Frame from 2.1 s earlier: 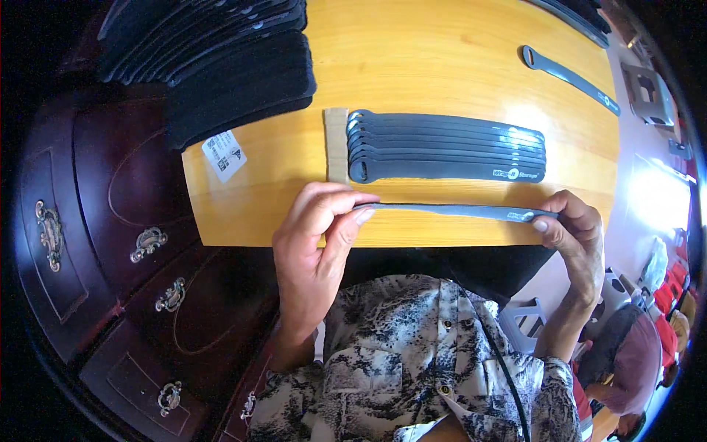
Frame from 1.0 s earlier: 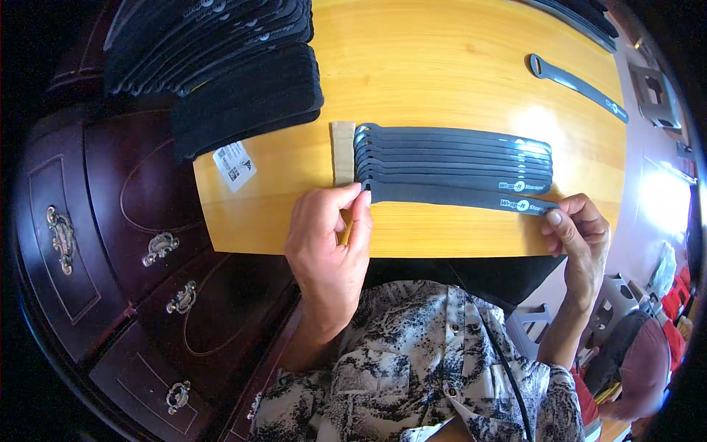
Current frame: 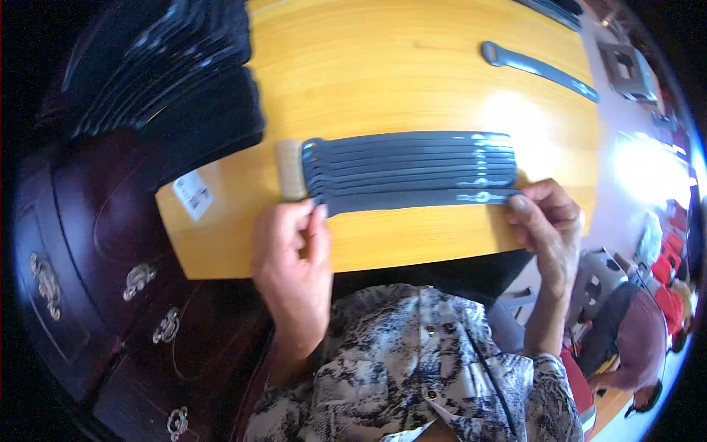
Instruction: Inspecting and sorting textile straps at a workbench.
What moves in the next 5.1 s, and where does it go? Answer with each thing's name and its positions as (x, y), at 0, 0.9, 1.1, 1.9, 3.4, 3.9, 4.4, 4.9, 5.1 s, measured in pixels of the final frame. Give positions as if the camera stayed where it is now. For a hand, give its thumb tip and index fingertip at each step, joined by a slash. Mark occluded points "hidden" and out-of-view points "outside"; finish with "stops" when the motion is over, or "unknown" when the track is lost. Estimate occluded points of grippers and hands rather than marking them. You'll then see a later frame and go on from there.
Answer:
gray logo strap: (542, 70) (542, 70) (542, 70) (542, 70) (558, 181) (463, 242) (418, 229) (415, 212) (419, 221)
left hand: (321, 213)/(308, 210) (310, 218)/(309, 214) (310, 215)/(309, 211) (374, 200)/(371, 193) outside (369, 279)/(357, 249) (333, 244)/(323, 236) (325, 238)/(323, 229) (330, 249)/(328, 233)
right hand: (515, 197)/(518, 200) (503, 191)/(511, 197) (505, 184)/(518, 189) (447, 189)/(452, 195) (569, 210)/(574, 204) (493, 258)/(498, 243) (498, 239)/(502, 224) (518, 218)/(518, 215) (521, 218)/(522, 213)

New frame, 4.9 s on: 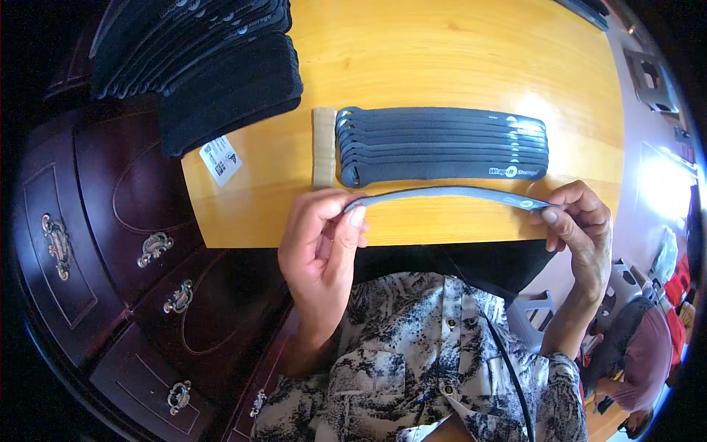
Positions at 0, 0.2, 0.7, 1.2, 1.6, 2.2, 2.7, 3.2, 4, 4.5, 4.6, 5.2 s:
sheet of overlapping gray straps: (444, 144) (444, 144) (444, 144) (444, 144) (444, 144) (444, 144) (444, 144) (444, 144) (460, 149) (456, 153) (435, 154) (429, 148)
left hand: (354, 210)/(353, 201) (359, 221)/(358, 205) (353, 205)/(344, 192) (355, 197)/(343, 191) (353, 197)/(342, 191) (355, 198)/(342, 195) (345, 204)/(341, 202) (344, 204)/(342, 204) (441, 164)/(421, 95) (423, 149)/(406, 85) (411, 151)/(389, 86) (333, 186)/(332, 132)
right hand: (548, 209)/(548, 206) (551, 209)/(552, 205) (547, 203)/(550, 201) (550, 197)/(556, 202) (553, 198)/(556, 205) (552, 203)/(557, 208) (543, 202)/(547, 206) (540, 197)/(546, 207) (495, 194)/(511, 119) (476, 185)/(491, 114) (447, 200)/(463, 120) (439, 179)/(441, 101)

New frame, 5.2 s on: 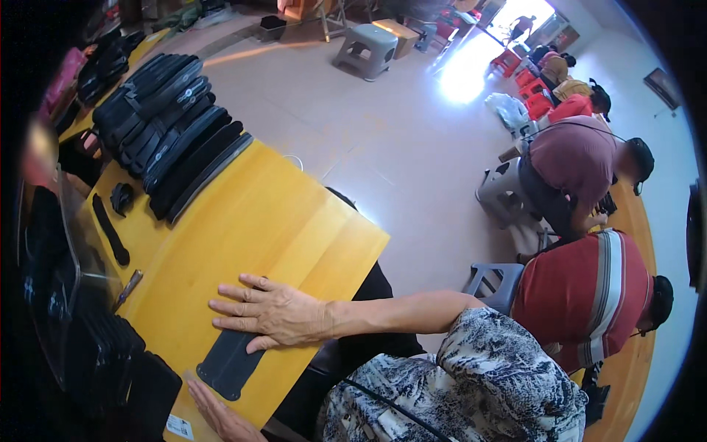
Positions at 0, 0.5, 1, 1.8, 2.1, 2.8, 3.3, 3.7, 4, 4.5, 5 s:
sheet of overlapping gray straps: (239, 346) (240, 347) (241, 347) (243, 339) (242, 337) (243, 336) (243, 332) (242, 340) (242, 338) (241, 334) (244, 329)
left hand: (223, 402)/(197, 381) (217, 386)/(191, 366) (230, 363)/(197, 342) (241, 425)/(194, 403) (244, 424)/(195, 397) (246, 343)/(210, 315) (238, 360)/(185, 328) (244, 343)/(211, 316) (240, 343)/(210, 316) (240, 341)/(209, 313) (241, 339)/(213, 311)
right hand: (251, 358)/(218, 320) (246, 359)/(215, 323) (243, 358)/(213, 328) (228, 415)/(191, 386) (231, 412)/(193, 382) (249, 350)/(223, 311) (242, 370)/(212, 339) (264, 326)/(237, 290) (267, 327)/(245, 290) (268, 322)/(252, 276) (261, 310)/(262, 277)

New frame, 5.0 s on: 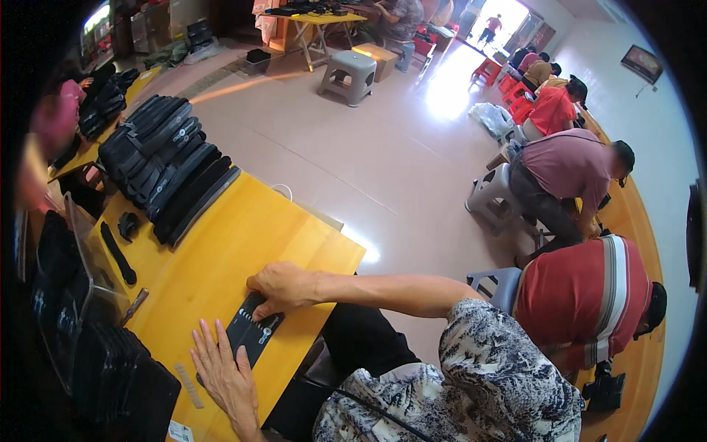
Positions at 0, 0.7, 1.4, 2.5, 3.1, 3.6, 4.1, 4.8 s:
sheet of overlapping gray straps: (242, 339) (238, 350) (227, 378) (288, 357) (247, 407) (159, 416) (147, 400) (152, 395)
left hand: (239, 348)/(214, 323) (236, 349)/(213, 326) (240, 373)/(191, 343) (239, 385)/(253, 368) (230, 435)/(231, 421) outside/(158, 440) (137, 425)/(138, 425) (143, 421)/(142, 423)
right hand: (255, 321)/(256, 293) (249, 316)/(256, 305) (266, 384)/(255, 374) (326, 293)/(333, 295) (264, 353)/(266, 348) (160, 374)/(172, 371) (148, 366)/(148, 346) (156, 364)/(151, 341)

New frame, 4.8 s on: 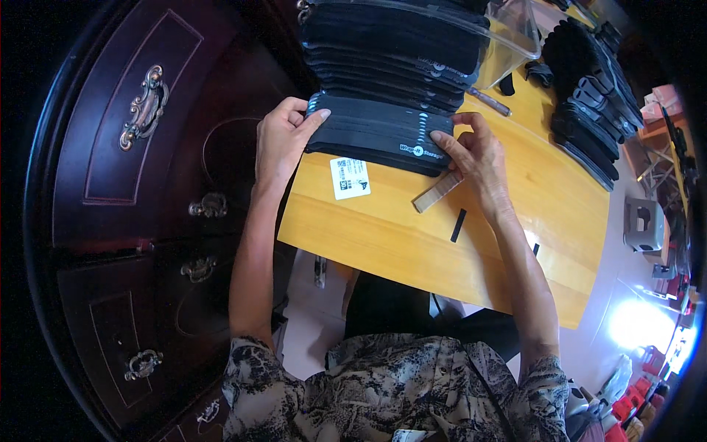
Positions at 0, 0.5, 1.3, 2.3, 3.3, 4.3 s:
bundle of stacked gray straps: (585, 146) (585, 146) (585, 146) (585, 146) (571, 144) (588, 164)
left hand: (323, 113)/(313, 111) (321, 112)/(314, 111) (354, 155)/(349, 110) (378, 168)/(390, 133) (423, 222)/(439, 202) (580, 166)/(595, 144)
right hand: (436, 134)/(453, 124) (434, 133)/(451, 124) (458, 123)/(456, 128) (449, 184)/(452, 176) (591, 166)/(596, 151) (600, 182)/(603, 172)

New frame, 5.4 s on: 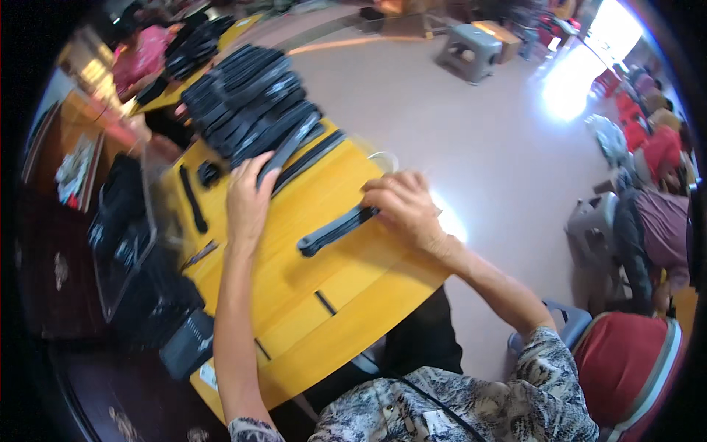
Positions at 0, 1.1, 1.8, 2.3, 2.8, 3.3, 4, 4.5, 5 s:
bundle of stacked gray straps: (344, 227) (339, 323) (319, 345) (353, 316) (378, 310) (373, 311) (377, 309) (376, 306) (368, 306)
left hand: (271, 173)/(267, 156) (315, 291)/(317, 260) (264, 303)/(273, 281) (374, 319)/(379, 305) (386, 313)/(391, 304) (391, 340)/(383, 305) (395, 336)/(382, 303) stops
right hand: (370, 211)/(365, 203) (367, 325)/(367, 302) (382, 346)/(366, 331) (407, 332)/(380, 361) (411, 352)/(411, 338) (409, 350)/(406, 338) (413, 347)/(412, 339) (414, 344)/(410, 336) (410, 343)/(416, 340)

